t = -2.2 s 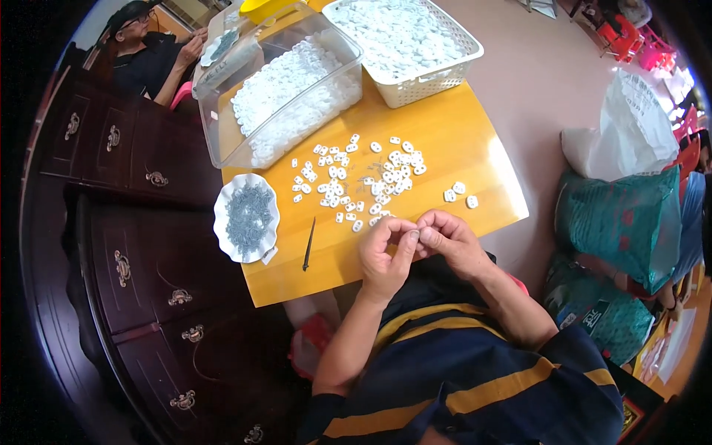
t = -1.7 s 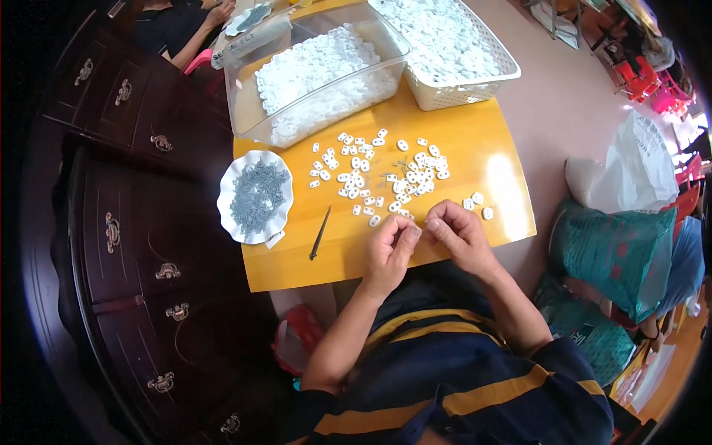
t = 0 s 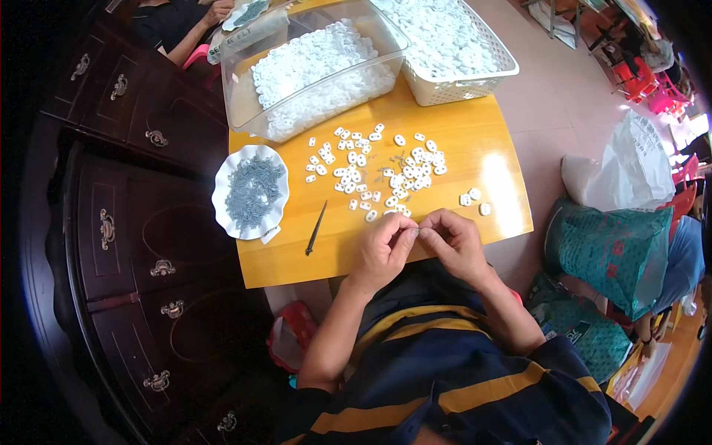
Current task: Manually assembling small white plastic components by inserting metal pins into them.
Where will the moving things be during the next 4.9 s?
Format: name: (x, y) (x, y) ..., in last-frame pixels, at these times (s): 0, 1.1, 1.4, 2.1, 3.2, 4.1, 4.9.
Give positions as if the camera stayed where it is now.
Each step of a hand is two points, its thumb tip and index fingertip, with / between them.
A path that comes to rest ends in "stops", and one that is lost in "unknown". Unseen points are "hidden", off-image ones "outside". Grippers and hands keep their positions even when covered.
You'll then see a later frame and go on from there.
small white oval plastic piece: (406, 211) (406, 211) hidden hidden (422, 218) (418, 223) (407, 222)
left hand: (414, 227)/(413, 231) (384, 214)/(383, 219) (382, 213)/(382, 217) (395, 217)/(394, 222) (401, 220)/(400, 222) (407, 223)/(406, 224) (394, 223)/(393, 224)
right hand: (424, 233)/(426, 230) (438, 190)/(440, 186) (410, 214)/(419, 213) (424, 215)/(426, 218) (429, 215)/(422, 219) (422, 222)/(417, 219) (408, 223)/(406, 220)

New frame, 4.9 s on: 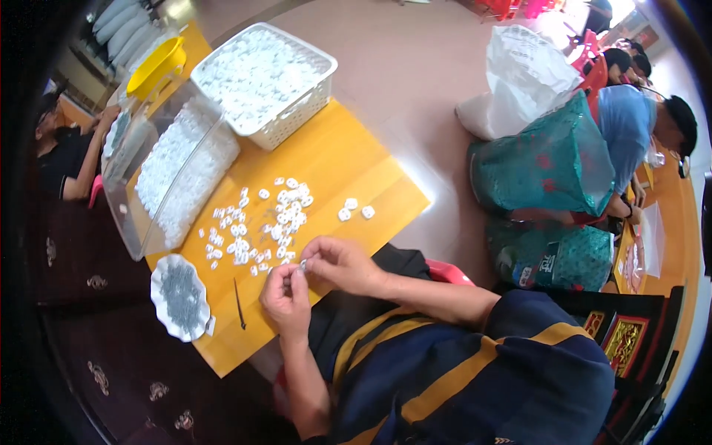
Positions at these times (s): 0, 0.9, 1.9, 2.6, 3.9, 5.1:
small white oval plastic piece: (304, 265) (300, 269) (312, 263) (299, 273) (318, 255) (319, 255)
left hand: (295, 271)/(295, 271) (297, 272)/(299, 276) (311, 271)/(306, 265) (296, 276)/(296, 276) (273, 280)/(269, 273) (287, 274)/(280, 271)
right hand: (306, 265)/(304, 262) (309, 269)/(308, 265) (317, 265)/(315, 261) (308, 268)/(305, 266) (320, 254)/(319, 252) (322, 254)/(319, 251)

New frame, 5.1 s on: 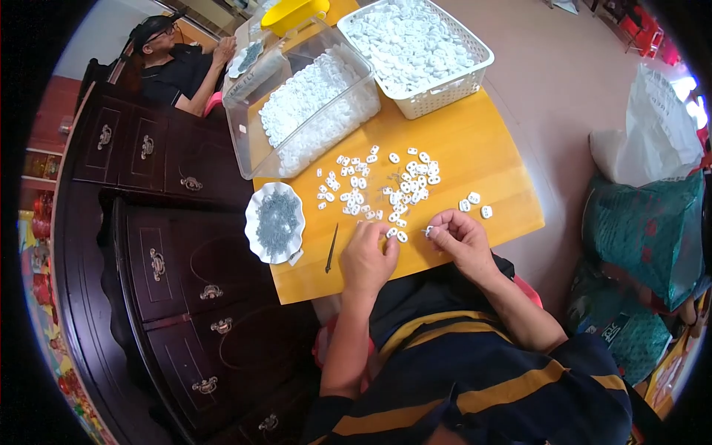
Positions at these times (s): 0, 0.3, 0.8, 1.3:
small white oval plastic piece: (392, 233) (389, 235) (380, 242) (378, 246)
left hand: (391, 236)/(386, 231) (387, 240)/(381, 236) (379, 245)/(375, 236) (379, 245)/(376, 237)

